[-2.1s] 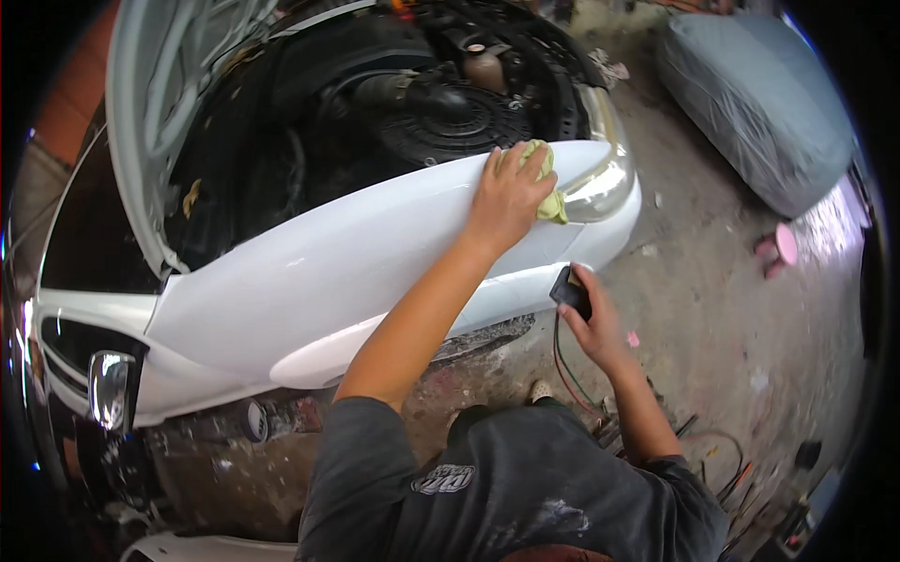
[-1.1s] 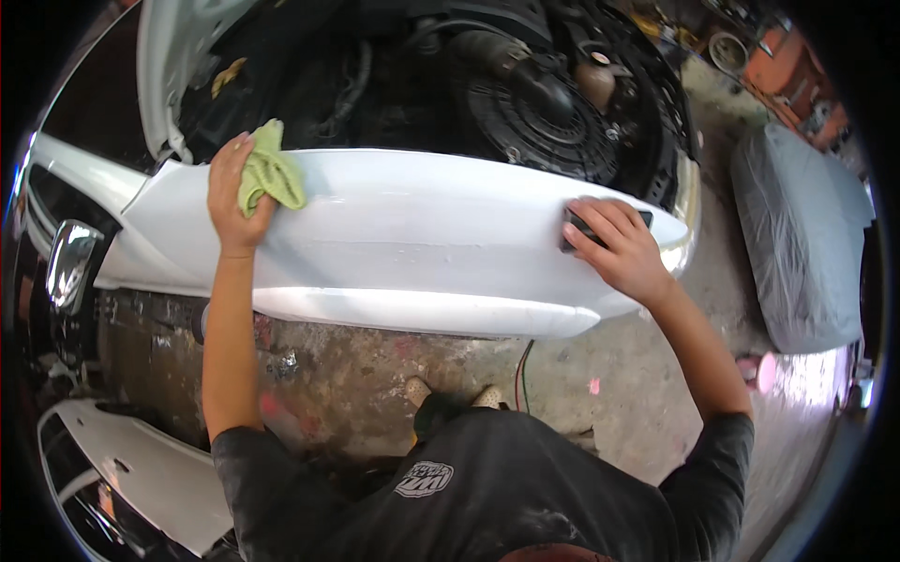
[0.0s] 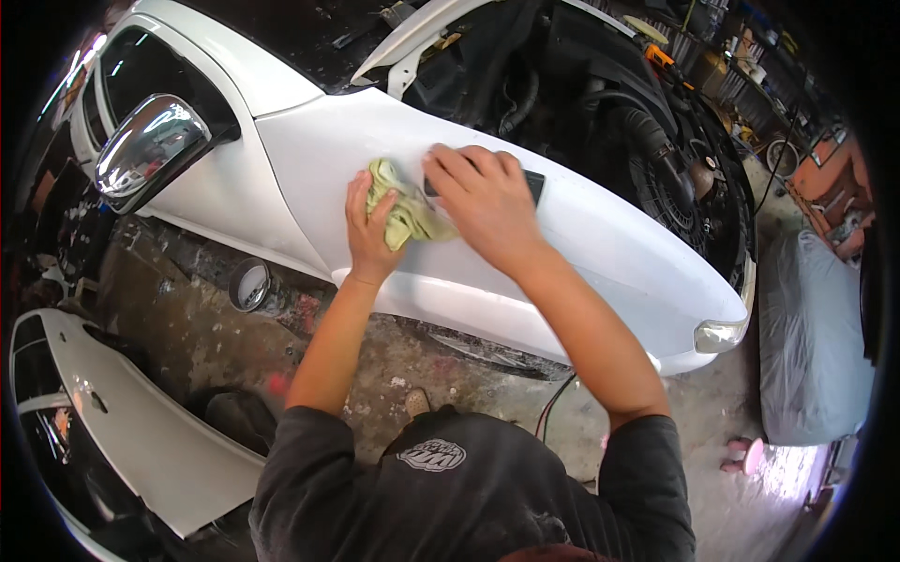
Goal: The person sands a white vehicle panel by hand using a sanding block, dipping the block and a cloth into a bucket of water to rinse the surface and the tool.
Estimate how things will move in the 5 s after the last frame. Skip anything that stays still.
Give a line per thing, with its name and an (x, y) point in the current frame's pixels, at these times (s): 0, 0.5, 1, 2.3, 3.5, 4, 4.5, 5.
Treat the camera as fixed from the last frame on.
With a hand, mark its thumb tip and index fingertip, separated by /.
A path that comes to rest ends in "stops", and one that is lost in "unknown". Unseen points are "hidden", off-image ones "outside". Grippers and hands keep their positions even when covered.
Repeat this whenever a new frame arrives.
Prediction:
light green cloth: (405, 211) (368, 249) (394, 217) (483, 185) (473, 184) (603, 296) (626, 353) (398, 366)
dark sanding block: (489, 184) (407, 187) (574, 226) (612, 275) (611, 283) (639, 411) (644, 422) (516, 373)
left hand: (400, 213)/(386, 185) (392, 244)/(366, 215) (405, 228)/(399, 199) (488, 203)/(517, 155) (475, 202)/(497, 154) (601, 307)/(625, 301) (625, 373)/(634, 371) (395, 382)/(391, 368)
right hand: (461, 205)/(451, 173) (366, 189)/(366, 164) (557, 246)/(582, 232) (581, 297)/(575, 280) (581, 296)/(575, 272) (629, 418)/(656, 401) (634, 426)/(657, 410) (513, 387)/(518, 352)

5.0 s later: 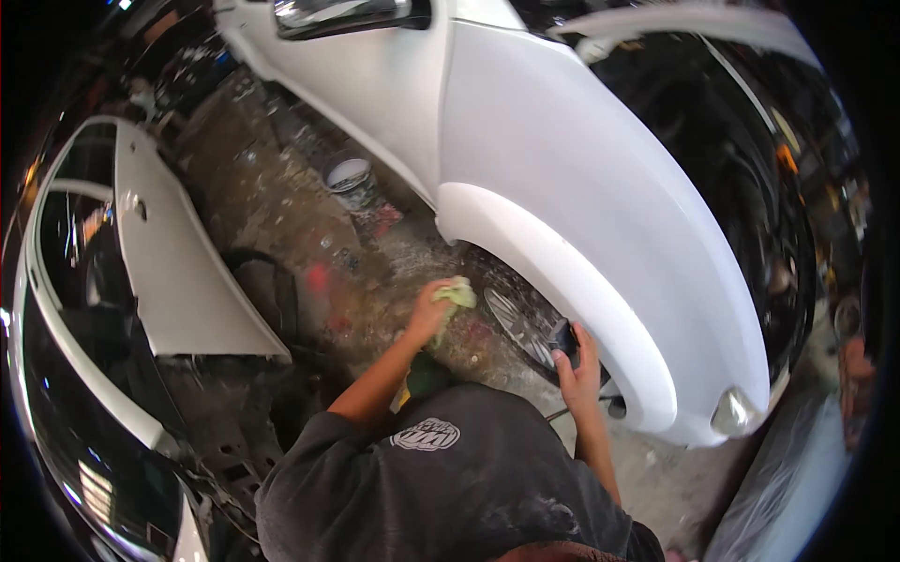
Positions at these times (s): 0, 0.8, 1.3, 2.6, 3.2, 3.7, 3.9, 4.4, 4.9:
light green cloth: (456, 295) (276, 317) (266, 307) (342, 174) stops
dark sanding block: (565, 343) (371, 212) (369, 196) hidden hidden hidden hidden hidden hidden
dark sandpaper sheet: hidden hidden hidden (326, 161) (382, 213) (654, 291) (581, 207) (611, 236) (633, 262)
left hand: (447, 305)/(450, 291) (263, 313)/(273, 308) (253, 306)/(266, 300) (308, 163)/(318, 171) (366, 190)/(370, 192) (497, 74)/(512, 64) (506, 60)/(521, 44) stops
right hand: (557, 354)/(576, 325) (368, 195)/(368, 199) (365, 186)/(373, 184) (333, 158)/(336, 159) (376, 220)/(386, 215) (637, 282)/(658, 310) (575, 197)/(607, 232) (596, 219)/(627, 260) (621, 249)/(643, 285)

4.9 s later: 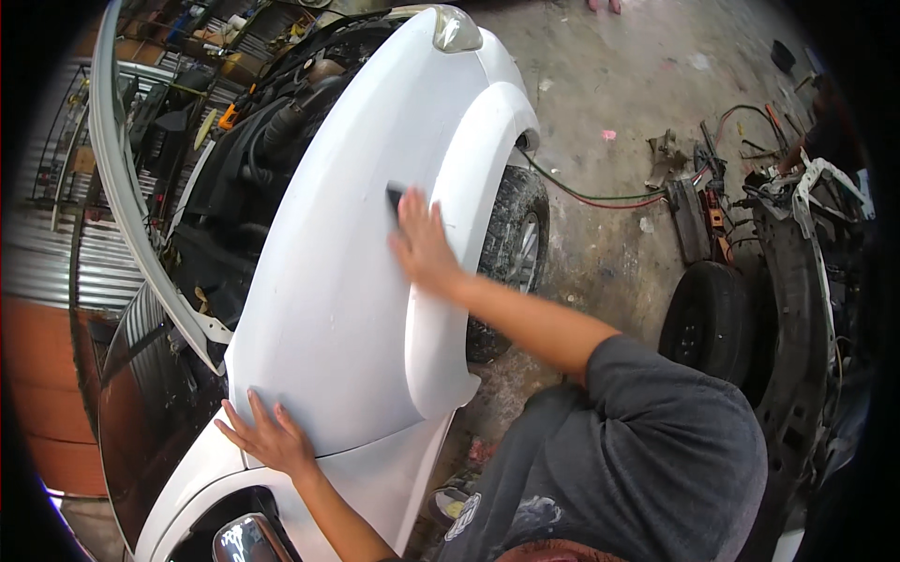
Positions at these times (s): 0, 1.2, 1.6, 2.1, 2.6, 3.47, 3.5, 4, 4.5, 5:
dark sandpaper sheet: (398, 202) (432, 142) (464, 85) (440, 92) (368, 273) (396, 151) (375, 201) (386, 201) (390, 212) (389, 221)
right hand: (393, 220)/(412, 182) (408, 176)/(435, 153) (437, 100)/(461, 93) (417, 117)/(441, 90) (362, 292)/(364, 236) (404, 143)/(416, 113) (385, 191)/(392, 155) (387, 232)/(392, 183) (382, 249)/(390, 197) (383, 235)/(398, 187)

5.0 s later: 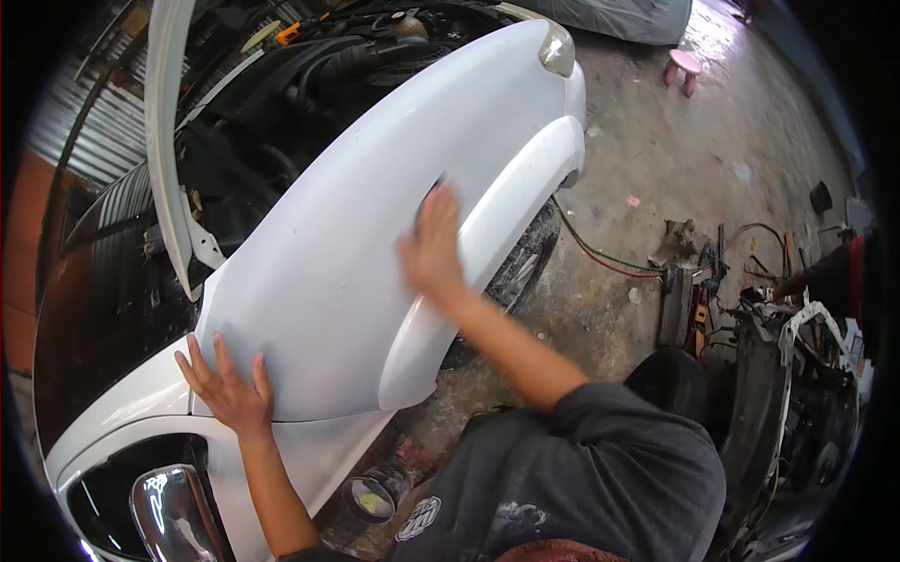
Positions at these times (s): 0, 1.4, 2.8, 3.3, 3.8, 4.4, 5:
dark sandpaper sheet: (430, 201) (460, 290) (692, 319) (689, 255) (592, 196) (400, 333) (363, 314)
left hand: (254, 350)/(218, 331) (239, 367)/(201, 350) (614, 296)/(613, 281) (584, 274)/(574, 262) (625, 218)/(567, 183) (419, 305)/(398, 337) (371, 289)/(363, 329)
right hand: (418, 213)/(454, 173) (474, 315)/(486, 269) (709, 308)/(702, 314) (697, 239)/(691, 241) (605, 193)/(581, 180) (477, 56)/(444, 57) (335, 190)/(274, 182)

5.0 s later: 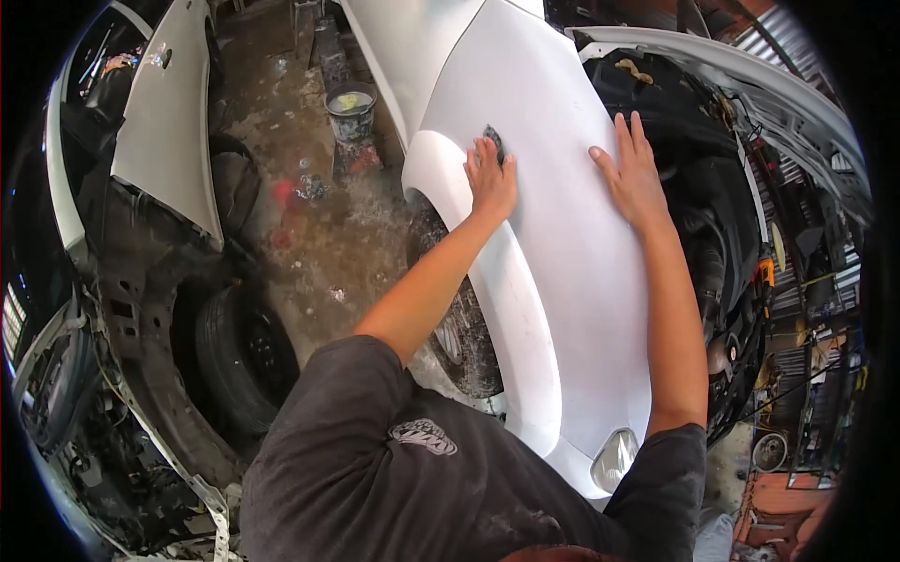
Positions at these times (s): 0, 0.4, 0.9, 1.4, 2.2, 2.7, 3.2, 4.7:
dark sandpaper sheet: (494, 143) (546, 218) (540, 206) (502, 173) (467, 129) (492, 177) (427, 117) (539, 170)
left hand: (509, 157)/(483, 140) (557, 222)/(524, 198) (548, 213)/(517, 194) (516, 185)/(487, 173) (483, 134)/(464, 133) (507, 188)/(489, 181) (446, 125)/(439, 130) (550, 203)/(540, 156)
right hand: (594, 151)/(621, 118) (612, 154)/(628, 122) (611, 149)/(628, 119) (595, 152)/(617, 119) (602, 157)/(626, 125) (605, 163)/(630, 128) (597, 154)/(618, 117) (606, 152)/(625, 122)

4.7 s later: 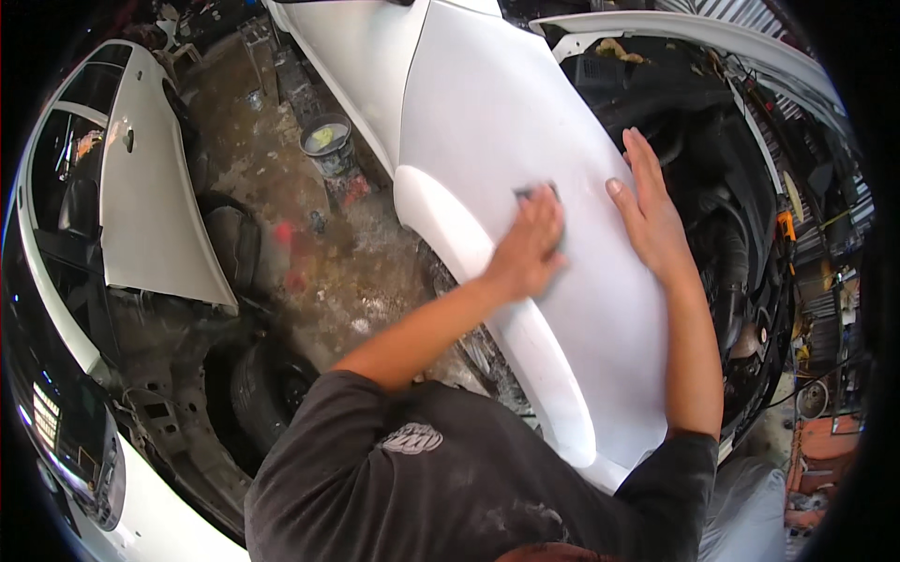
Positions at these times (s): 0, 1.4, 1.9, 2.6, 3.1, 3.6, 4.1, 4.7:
dark sanding block: hidden hidden (328, 145) (328, 145) (332, 161) (321, 138) (286, 112) (298, 115)
dark sandpaper sheet: (537, 201) (453, 352) (349, 282) (244, 286) (253, 220) (261, 164) (286, 116) (320, 120)
left hand: (555, 236)/(535, 185) (435, 352)/(442, 369) (339, 279)/(354, 303) (241, 287)/(248, 293) (249, 227)/(247, 222) (256, 160)/(262, 165) (278, 113)/(289, 118) (311, 117)/(322, 125)
right hand: (609, 177)/(625, 130) (602, 176)/(622, 138) (565, 187)/(570, 147) (331, 193)/(325, 182) (344, 166)/(340, 162) (322, 147)/(337, 146) (295, 112)/(310, 112) (301, 121)/(325, 121)

